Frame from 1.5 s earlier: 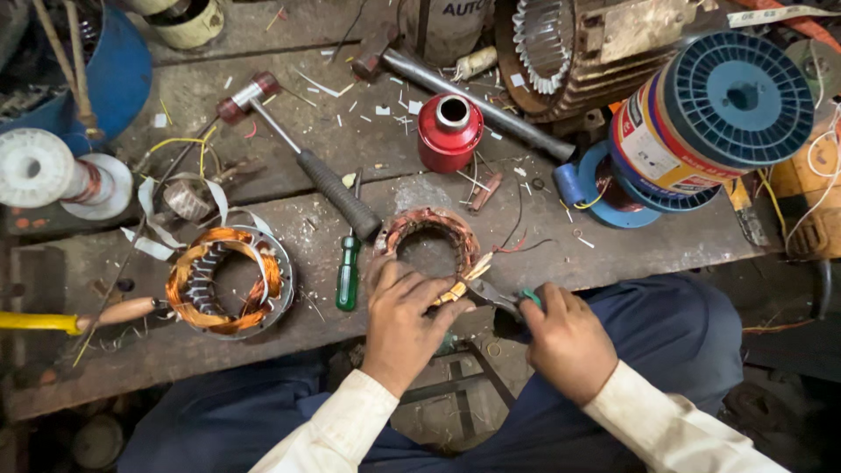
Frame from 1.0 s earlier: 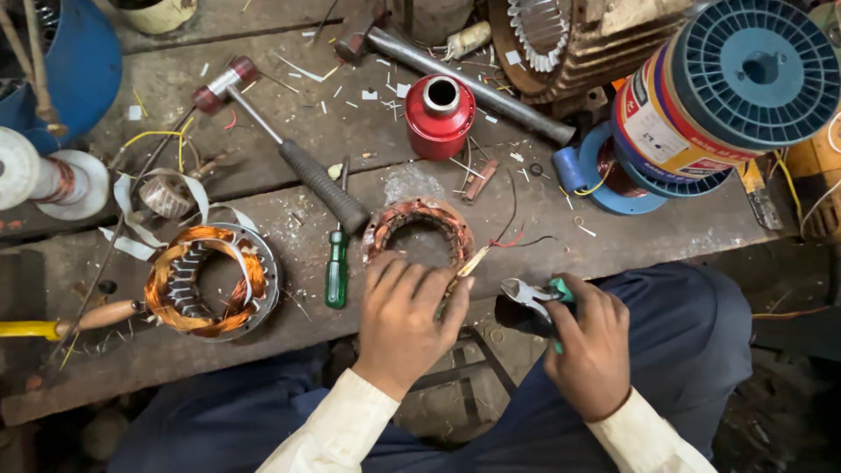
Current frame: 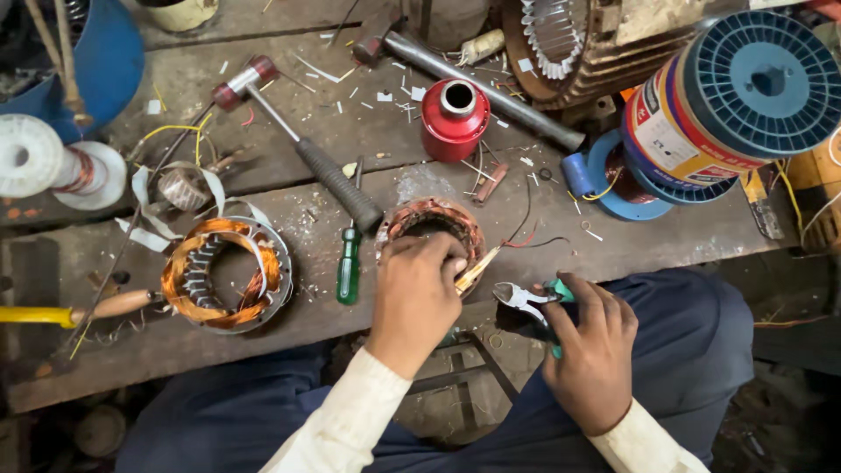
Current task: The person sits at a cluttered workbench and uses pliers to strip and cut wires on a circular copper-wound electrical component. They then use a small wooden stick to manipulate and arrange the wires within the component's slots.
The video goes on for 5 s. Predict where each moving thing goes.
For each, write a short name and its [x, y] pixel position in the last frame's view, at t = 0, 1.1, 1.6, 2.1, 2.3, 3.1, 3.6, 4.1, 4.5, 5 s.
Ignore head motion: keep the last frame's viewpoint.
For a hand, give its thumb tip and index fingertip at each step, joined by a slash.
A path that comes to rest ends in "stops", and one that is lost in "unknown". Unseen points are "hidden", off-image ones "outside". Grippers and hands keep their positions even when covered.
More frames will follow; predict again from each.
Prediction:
green-handled cutting pliers: [539, 306] [528, 320] [552, 331] [558, 308] [557, 310] [555, 312] [566, 292] [569, 339] [553, 346] [559, 333]
reddish copper-wound stator with sleeved leads: [430, 246] [431, 245] [439, 247] [446, 249] stops
left hand: [456, 260]/[458, 258] [456, 299]/[449, 281] [454, 311]/[439, 278] [489, 304]/[470, 281] [485, 301]/[470, 283] [486, 300]/[474, 279] [488, 299]/[474, 279] [492, 293]/[478, 276] [473, 288]/[460, 279] [485, 296]/[472, 289]
right hand: [556, 341]/[546, 299] [534, 352]/[549, 343] [553, 355]/[528, 322] [579, 352]/[570, 301] [574, 336]/[572, 306] [565, 337]/[584, 306] [594, 319]/[568, 294] [577, 370]/[575, 330] [560, 375]/[556, 341] [569, 367]/[563, 324]

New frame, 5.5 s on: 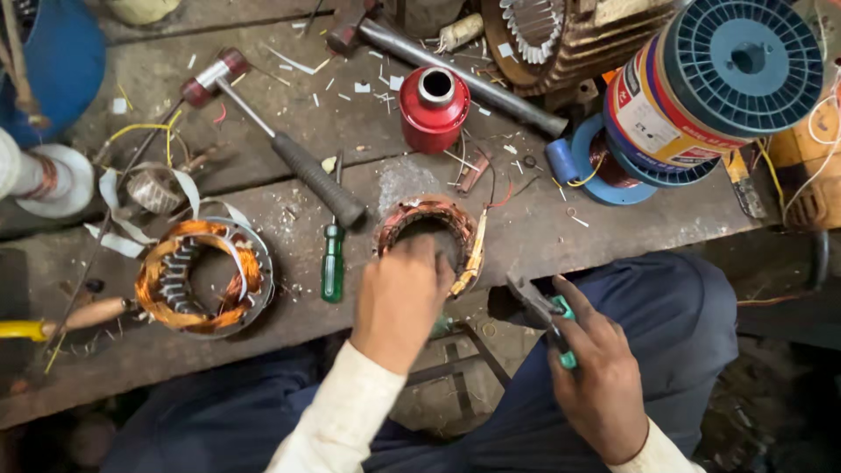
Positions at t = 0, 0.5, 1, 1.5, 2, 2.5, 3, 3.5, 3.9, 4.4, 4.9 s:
green-handled cutting pliers: [552, 315] [555, 327] [561, 327] [563, 297] [559, 297] [554, 291] [548, 300] [556, 268] [558, 257] [520, 219] [523, 213]
reddish copper-wound stator with sleeved leads: [426, 243] [434, 240] [445, 240] [449, 240] [451, 242] [449, 243] [447, 242] [430, 262] [431, 251] [434, 237] [433, 233]
left hand: [443, 256]/[428, 257] [434, 249]/[414, 201] [440, 218]/[430, 190] [454, 227]/[438, 179] [457, 232]/[449, 176] [461, 229]/[453, 186] [445, 229]/[446, 184] [422, 249]/[439, 202] [432, 226]/[451, 190] [491, 270]/[459, 250] [470, 270]/[460, 282]
right hand: [554, 350]/[553, 315] [564, 357]/[563, 324] [576, 367]/[568, 325] [571, 321]/[561, 287] [560, 319]/[563, 294] [560, 312]/[571, 281] [563, 325]/[538, 316] [569, 302]/[562, 265] [559, 284]/[562, 257] [529, 257]/[524, 218] [521, 254]/[523, 211]

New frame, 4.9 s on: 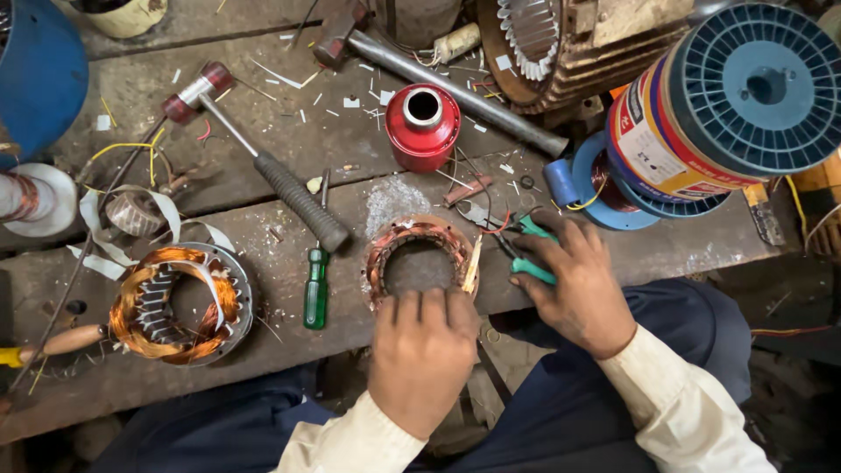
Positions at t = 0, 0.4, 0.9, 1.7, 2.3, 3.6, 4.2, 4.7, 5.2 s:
left hand: [460, 305]/[448, 318] [444, 286]/[432, 283] [469, 319]/[443, 295] [467, 318]/[445, 294] [459, 322]/[443, 289] [434, 338]/[431, 310] [427, 321]/[419, 309] [429, 320]/[423, 310] [440, 334]/[415, 288]
right hand: [518, 281]/[521, 236] [519, 270]/[529, 227] [499, 254]/[506, 242] [488, 286]/[486, 265] [488, 334]/[494, 321] [471, 332]/[476, 317] [464, 304]/[480, 290] [471, 297]/[474, 282] [520, 269]/[548, 246]

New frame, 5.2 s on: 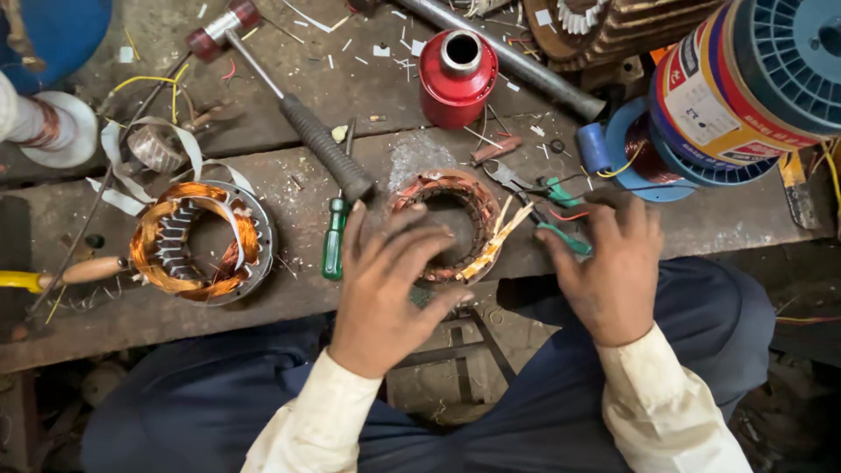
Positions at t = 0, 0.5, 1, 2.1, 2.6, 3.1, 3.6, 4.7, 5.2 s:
green-handled cutting pliers: [548, 206] [575, 237] [578, 345] [548, 266] [546, 268] [540, 269] [540, 260] [559, 234] [556, 225]
reddish copper-wound stator with sleeved leads: [444, 226] [449, 232] [454, 213] [442, 200] [440, 199] [439, 200] [437, 199] [443, 230] [445, 227]
left hand: [464, 292]/[444, 241] [445, 212]/[419, 170] [450, 200]/[438, 165] [449, 154]/[438, 127] [444, 151]/[432, 127] [445, 150]/[434, 128] [444, 151]/[434, 130] [444, 204]/[440, 164] [453, 194]/[450, 156]
right hand: [547, 236]/[579, 212] [566, 259]/[592, 239] [564, 357]/[560, 342] [555, 297]/[550, 261] [558, 301]/[550, 264] [544, 300]/[549, 266] [553, 285]/[551, 266] [575, 271]/[565, 232] [565, 258]/[559, 216]

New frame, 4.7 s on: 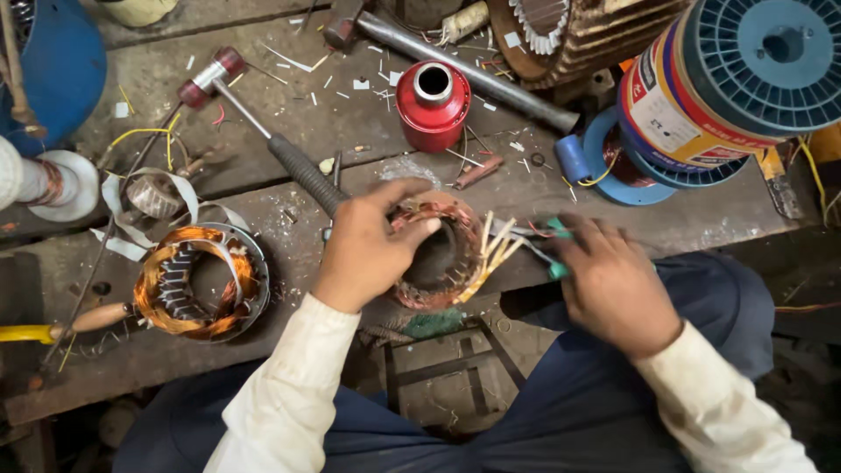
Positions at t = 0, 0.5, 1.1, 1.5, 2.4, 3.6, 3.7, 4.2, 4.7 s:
reddish copper-wound stator with sleeved leads: [432, 250] [433, 247] [434, 237] [431, 233] [434, 239] stops
left hand: [431, 224]/[424, 186] [437, 215]/[431, 180] [448, 289]/[446, 274] [432, 291]/[443, 273] [443, 309]/[445, 278] [421, 305]/[417, 283] [423, 303]/[419, 279] [433, 336]/[427, 303] [452, 349]/[463, 334]
right hand: [566, 279]/[553, 242] [555, 267]/[545, 227] [504, 281]/[512, 250] [496, 281]/[504, 270] [471, 358]/[479, 344] [480, 316]/[487, 299] [480, 310]/[489, 296] [468, 336]/[475, 326] [473, 352]/[470, 342]

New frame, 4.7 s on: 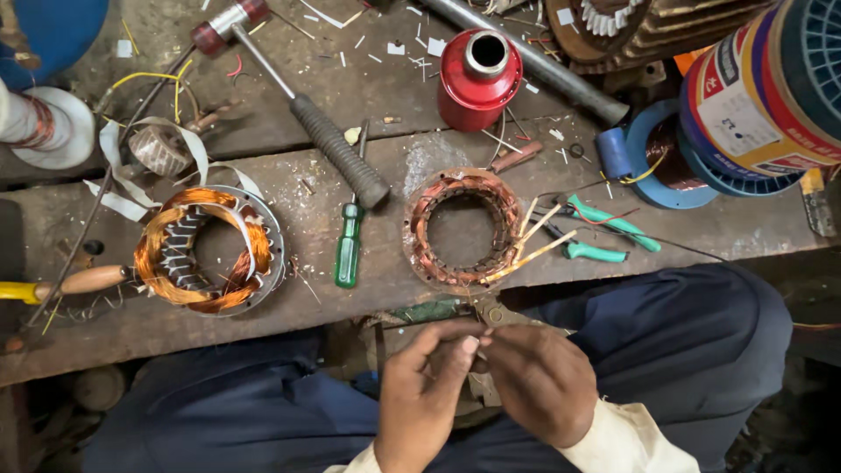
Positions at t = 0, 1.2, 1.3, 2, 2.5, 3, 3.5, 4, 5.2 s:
left hand: [471, 343]/[481, 327] [475, 350]/[481, 337] [476, 349]/[481, 339] [472, 341]/[469, 350] [467, 334]/[477, 363] [459, 328]/[474, 382] [474, 341]/[467, 339] [478, 345]/[467, 344] [480, 356]/[468, 358]
right hand: [492, 347]/[493, 337] [492, 350]/[505, 329] [491, 347]/[503, 330] [491, 344]/[495, 334] [493, 343]/[495, 332] [497, 346]/[497, 340] [499, 342]/[499, 342] [503, 360]/[497, 344] [503, 363]/[496, 364]

